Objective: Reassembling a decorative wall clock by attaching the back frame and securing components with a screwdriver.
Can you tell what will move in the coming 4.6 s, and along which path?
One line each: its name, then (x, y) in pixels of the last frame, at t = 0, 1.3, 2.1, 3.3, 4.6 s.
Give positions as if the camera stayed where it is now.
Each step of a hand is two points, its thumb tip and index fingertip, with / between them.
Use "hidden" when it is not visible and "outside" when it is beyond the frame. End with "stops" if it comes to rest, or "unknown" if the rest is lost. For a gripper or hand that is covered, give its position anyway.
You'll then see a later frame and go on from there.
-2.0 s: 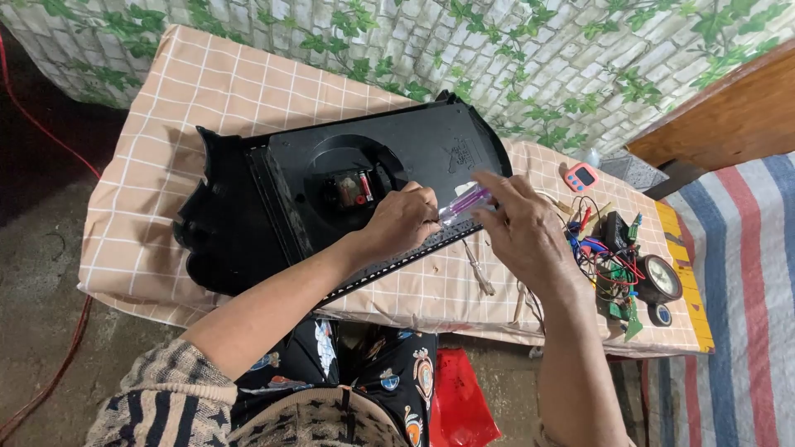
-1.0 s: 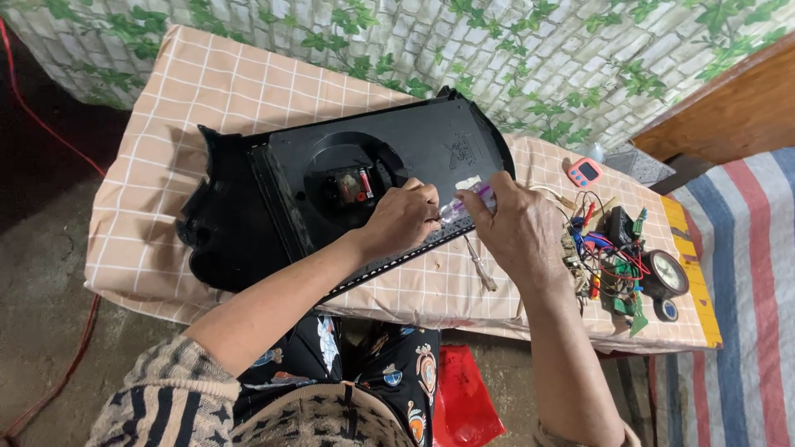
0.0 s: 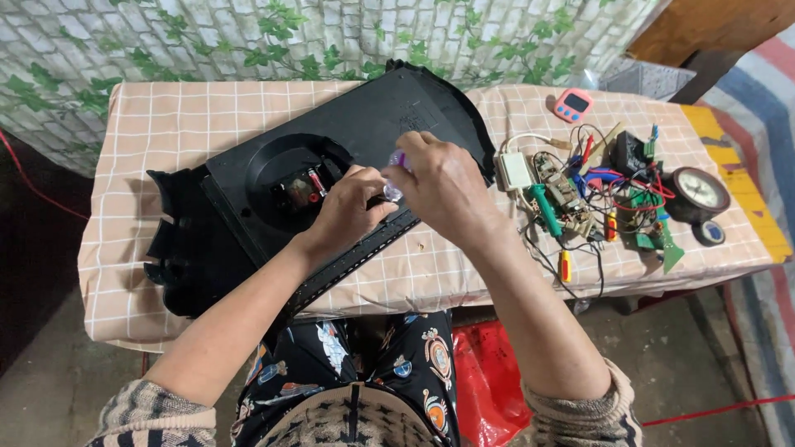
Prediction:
purple clear-handled screwdriver: (393, 187) (500, 262) (487, 277) (485, 275) (478, 271)
left hand: (397, 205)/(385, 205) (364, 231)/(380, 184) (365, 225)/(378, 182) (366, 222)/(379, 178) (378, 219)/(366, 179)
right hand: (388, 165)/(398, 156) (525, 267)/(537, 258) (515, 281)/(522, 275) (507, 280)/(515, 275) (502, 274)/(510, 268)

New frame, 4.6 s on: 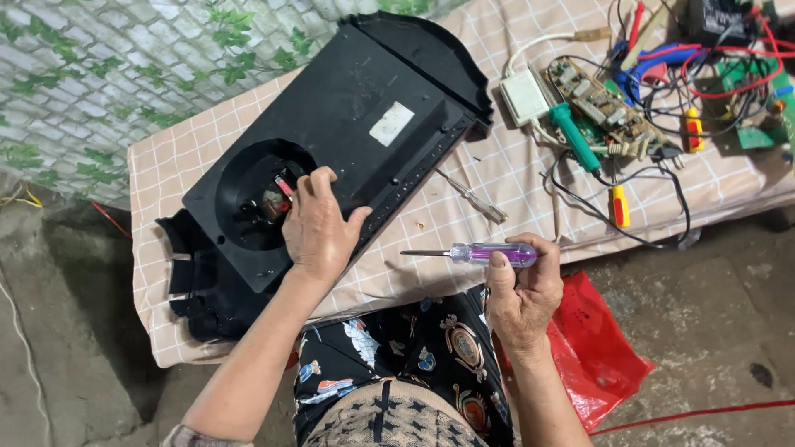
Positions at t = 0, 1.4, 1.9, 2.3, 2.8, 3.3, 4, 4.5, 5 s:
purple clear-handled screwdriver: (468, 253) (462, 247) (397, 211) (373, 207) (366, 204) (365, 206) (355, 199) (367, 196) (349, 203)
left hand: (365, 215)/(332, 181) (355, 234)/(368, 212) (364, 225)/(367, 208) (388, 210)/(384, 189) (390, 209)/(386, 205) (391, 208)/(389, 205) (386, 203)/(385, 207) (388, 202)/(387, 200) (386, 200)/(387, 199)
right hand: (496, 252)/(510, 240) (481, 248)/(500, 231) (402, 206)/(418, 184) (373, 202)/(383, 178) (367, 198)/(375, 171) (368, 200)/(374, 174) (369, 199)/(346, 146) (372, 190)/(379, 166) (356, 191)/(347, 176)

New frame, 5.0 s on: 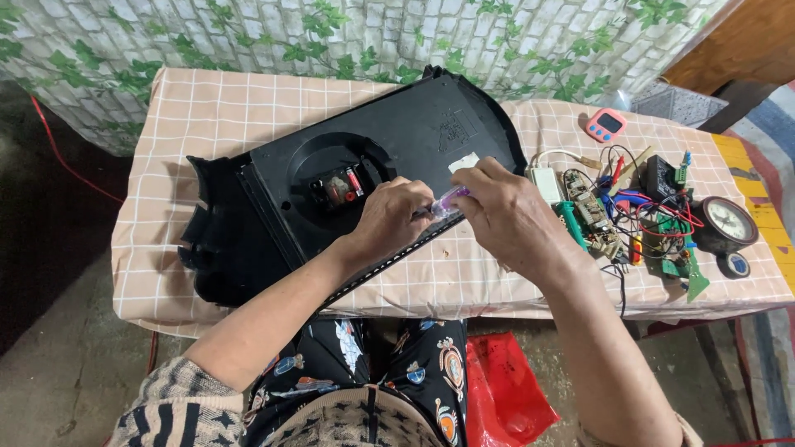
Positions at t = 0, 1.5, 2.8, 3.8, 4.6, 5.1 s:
left hand: (428, 215)/(431, 215) (433, 213)/(423, 218) (435, 216)/(428, 213) (430, 211)/(427, 214) (432, 213)/(426, 217) (402, 228)/(420, 185)
right hand: (459, 197)/(449, 182) (455, 188)/(461, 177) (457, 182)/(467, 175) (446, 171)/(480, 176) (452, 185)/(452, 159) (459, 182)/(459, 176)

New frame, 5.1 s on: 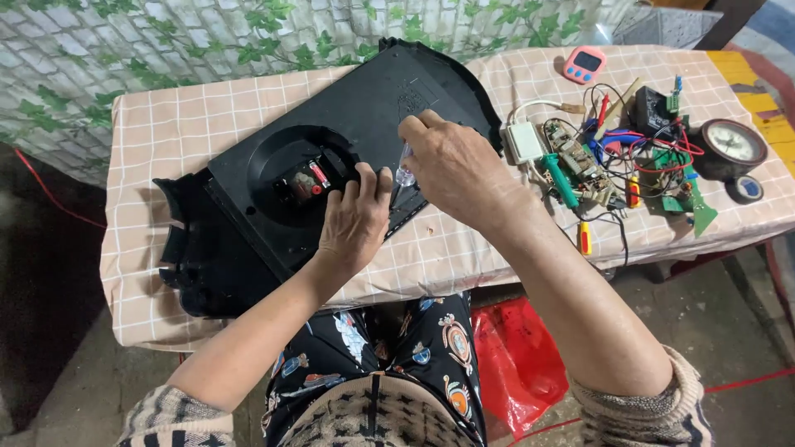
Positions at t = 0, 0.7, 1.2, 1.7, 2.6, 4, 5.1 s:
purple clear-handled screwdriver: (405, 173) (403, 181) (410, 178) (405, 180) (412, 176) (420, 175) (533, 237)
left hand: (378, 213)/(382, 167) (384, 206)/(385, 166) (382, 201)/(383, 165) (382, 201)/(383, 167) (382, 200)/(384, 166) (380, 201)/(383, 165) (370, 229)/(367, 169)
right hand: (415, 157)/(416, 151) (405, 154)/(429, 160) (431, 165)/(426, 153) (416, 181)/(411, 157) (415, 162)/(440, 156) (425, 153)/(460, 156) (573, 241)/(568, 250)

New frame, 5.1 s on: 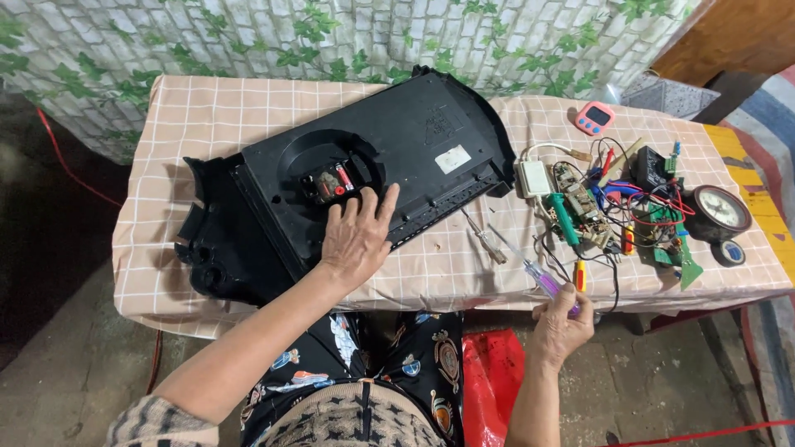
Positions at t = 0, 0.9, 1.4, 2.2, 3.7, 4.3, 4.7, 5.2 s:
purple clear-handled screwdriver: (535, 273) (522, 259) (519, 259) (521, 257) (454, 227) (470, 238) (511, 254) (563, 300)
left hand: (383, 241)/(392, 184) (347, 250)/(356, 206) (344, 250)/(355, 208) (349, 249)/(360, 208) (392, 243)/(395, 219) (415, 222)/(418, 209) (445, 228)/(437, 230) (464, 239)/(478, 228)
right hand: (574, 282)/(568, 290) (525, 276)/(541, 274) (520, 275)/(536, 271) (518, 273)/(546, 268) (462, 231)/(467, 223) (478, 240)/(484, 230) (526, 264)/(534, 256) (592, 319)/(590, 305)

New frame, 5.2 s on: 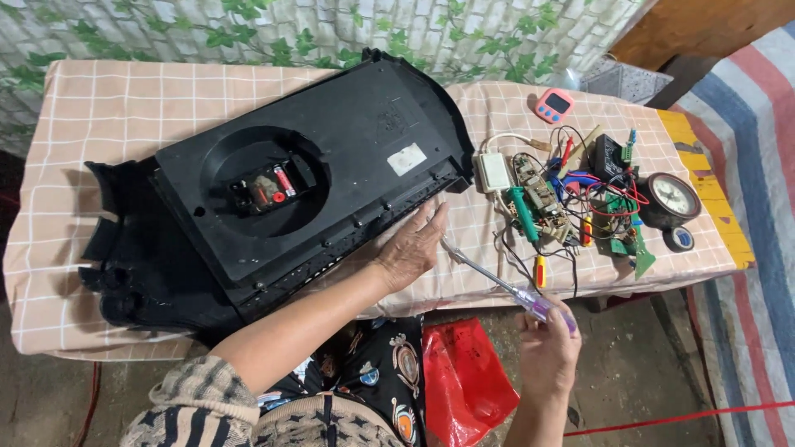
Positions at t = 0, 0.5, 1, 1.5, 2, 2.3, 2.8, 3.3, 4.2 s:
purple clear-handled screwdriver: (522, 296) (516, 279) (400, 229) (386, 219) stops
left hand: (420, 235)/(435, 221) (419, 248)/(418, 248) (347, 260)/(343, 233) (343, 264)/(346, 234) (350, 265)/(356, 233) (346, 260)/(356, 231) (346, 259)/(356, 229) (344, 254)/(354, 223) (351, 260)/(342, 217)
right hand: (550, 314)/(548, 298) (544, 294)/(548, 278) (408, 240)/(417, 220) (394, 226)/(401, 209) (390, 225)/(394, 207) (394, 228)/(398, 210) (391, 227)/(396, 209) (389, 226)/(395, 209) (394, 225)/(399, 204)

